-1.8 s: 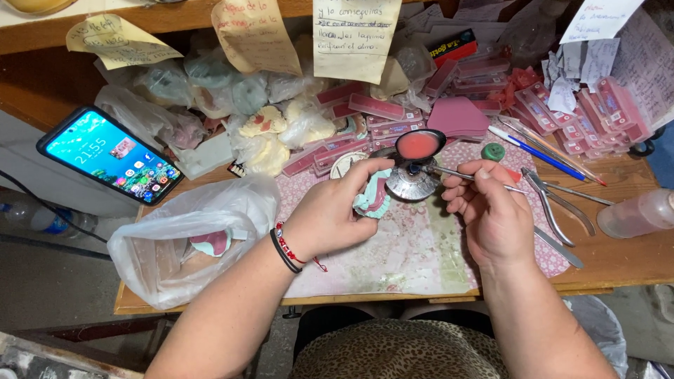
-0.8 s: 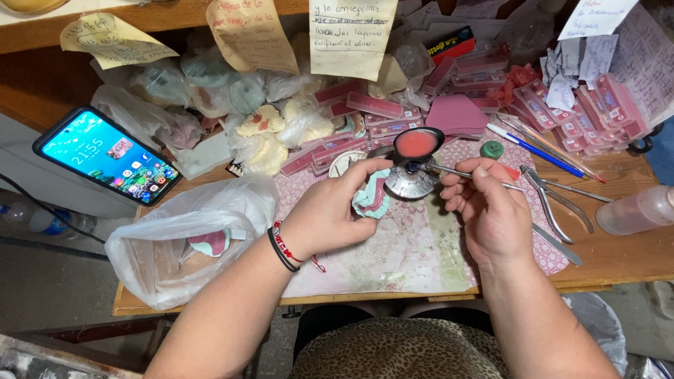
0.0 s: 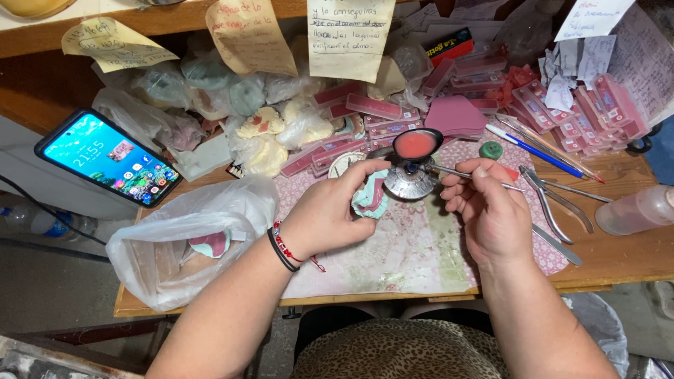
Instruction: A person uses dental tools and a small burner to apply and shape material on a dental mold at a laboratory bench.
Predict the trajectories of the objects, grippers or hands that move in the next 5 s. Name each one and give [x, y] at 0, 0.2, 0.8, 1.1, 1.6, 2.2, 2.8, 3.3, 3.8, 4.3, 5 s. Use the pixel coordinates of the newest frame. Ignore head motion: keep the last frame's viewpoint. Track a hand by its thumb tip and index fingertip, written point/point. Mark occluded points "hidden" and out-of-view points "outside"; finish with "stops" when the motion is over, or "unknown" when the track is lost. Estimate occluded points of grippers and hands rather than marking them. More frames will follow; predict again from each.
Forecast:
mint-green dental mold with pink wax: [372, 195] [372, 195] [375, 214] [375, 213] [367, 192] [369, 194] [364, 187] [361, 184] [363, 186] [371, 197] [373, 200]
metal wax spatula: [473, 177] [473, 177] [472, 177] [472, 178] [476, 178] [475, 169] [474, 170] [473, 171] [473, 170] [448, 200] [448, 202]
left hand: [367, 227]/[384, 167] [367, 227]/[384, 167] [376, 234]/[408, 180] [368, 236]/[393, 182] [367, 223]/[382, 166] [366, 225]/[383, 167] [367, 216]/[376, 156] [365, 214]/[371, 154] [362, 215]/[371, 158] [367, 226]/[386, 169] [367, 229]/[387, 171]
right hand: [479, 173]/[462, 169] [478, 172]/[461, 169] [478, 173]/[462, 169] [479, 173]/[463, 168] [482, 175]/[465, 171] [485, 166]/[469, 160] [484, 169]/[468, 163] [484, 170]/[469, 164] [485, 170]/[469, 163] [459, 203]/[441, 196] [450, 210]/[436, 201]

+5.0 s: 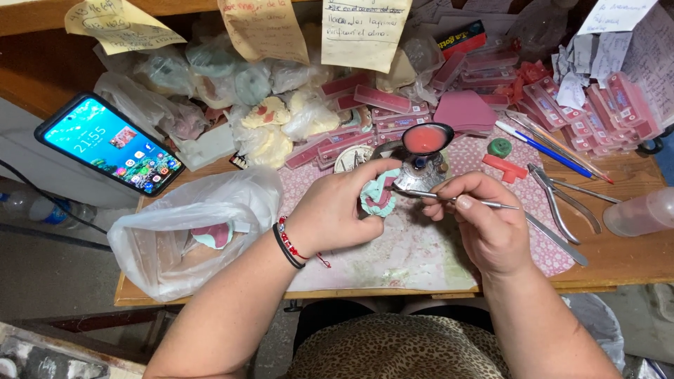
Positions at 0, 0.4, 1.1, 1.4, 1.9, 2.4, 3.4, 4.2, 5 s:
metal wax spatula: [456, 198] [456, 199] [454, 207] [455, 207] [484, 164] [484, 165] [485, 166] [453, 207] [456, 213]
right hand: [459, 206]/[443, 197] [459, 206]/[445, 197] [457, 215]/[443, 207] [458, 217]/[444, 207] [493, 162]/[479, 156] [494, 163]/[480, 156] [499, 168]/[482, 159] [452, 215]/[440, 207] [454, 222]/[443, 214]

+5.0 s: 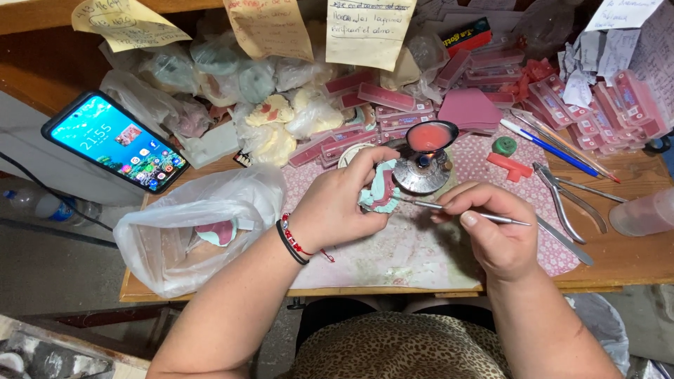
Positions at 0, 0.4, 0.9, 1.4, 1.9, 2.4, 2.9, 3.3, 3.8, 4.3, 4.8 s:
metal wax spatula: [461, 211] [463, 214] [462, 217] [498, 168] [492, 165] [492, 166] [490, 167] [464, 200] [458, 210] [460, 216] [460, 215]
right hand: [459, 220]/[448, 212] [458, 222]/[450, 217] [455, 227]/[447, 220] [505, 164]/[492, 159] [500, 162]/[488, 159] [500, 162]/[488, 159] [499, 163]/[486, 161] [474, 202]/[457, 195] [456, 218]/[447, 208] [453, 222]/[444, 215] [455, 224]/[447, 218]

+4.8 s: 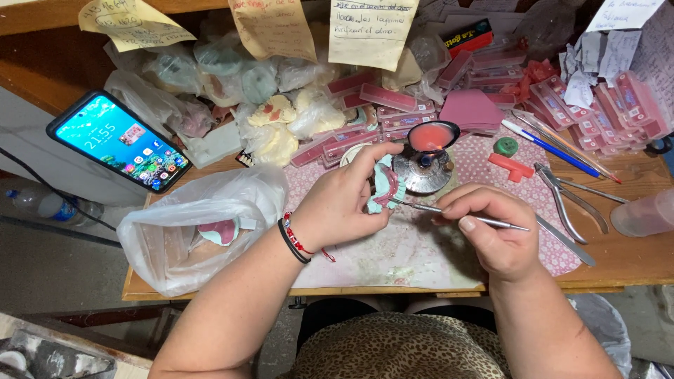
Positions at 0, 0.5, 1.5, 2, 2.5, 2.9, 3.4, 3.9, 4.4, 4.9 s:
metal wax spatula: [461, 214] [503, 164] [494, 165] [493, 165] [494, 165] [462, 204] [460, 210] [452, 217] [462, 212] [463, 212]
right hand: [457, 222]/[448, 217] [510, 159]/[498, 155] [503, 159]/[492, 158] [500, 158]/[490, 158] [504, 160]/[491, 157] [468, 206]/[456, 200] [458, 215]/[448, 209] [448, 223]/[440, 220] [460, 216]/[451, 212] [459, 216]/[453, 213]

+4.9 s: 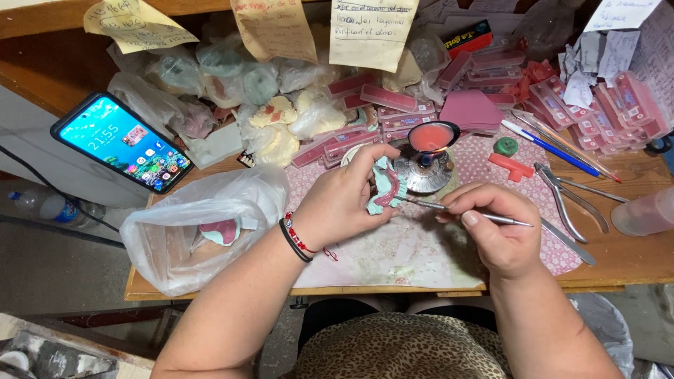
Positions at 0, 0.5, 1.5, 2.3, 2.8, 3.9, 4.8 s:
metal wax spatula: [463, 212] [504, 163] [496, 164] [496, 167] [456, 211] [508, 160] [498, 162]
left hand: [388, 216]/[394, 155] [396, 220]/[389, 162] [390, 218]/[390, 160] [403, 226]/[383, 162] [395, 218]/[383, 158] [393, 212]/[382, 149] [381, 222]/[392, 156]
right hand: [460, 215]/[454, 212] [513, 158]/[500, 155] [503, 157]/[492, 156] [510, 162]/[494, 160] [453, 216]/[443, 210] [521, 151]/[505, 152] [506, 155]/[497, 155]

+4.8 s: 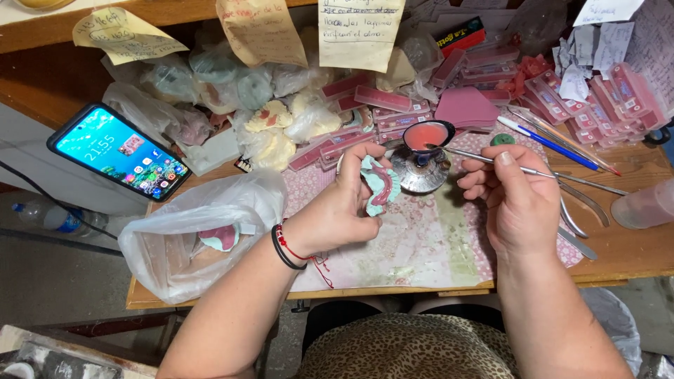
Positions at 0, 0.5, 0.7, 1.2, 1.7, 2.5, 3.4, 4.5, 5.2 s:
metal wax spatula: [492, 161] [490, 161] [493, 162] [455, 205] [456, 206] [453, 211] [453, 214] [494, 166] [452, 211]
left hand: [377, 225]/[385, 158] [387, 222]/[386, 158] [388, 223]/[393, 156] [388, 226]/[392, 151] [386, 225]/[393, 154] [385, 223]/[394, 151] [383, 222]/[393, 149] [376, 214]/[385, 150] [383, 212]/[392, 144]
right hand: [499, 154]/[491, 153] [497, 154]/[487, 155] [504, 157]/[490, 156] [451, 207]/[445, 201] [450, 210]/[443, 207] [446, 217]/[439, 213] [443, 218]/[437, 214] [507, 160]/[492, 159] [448, 215]/[441, 209]

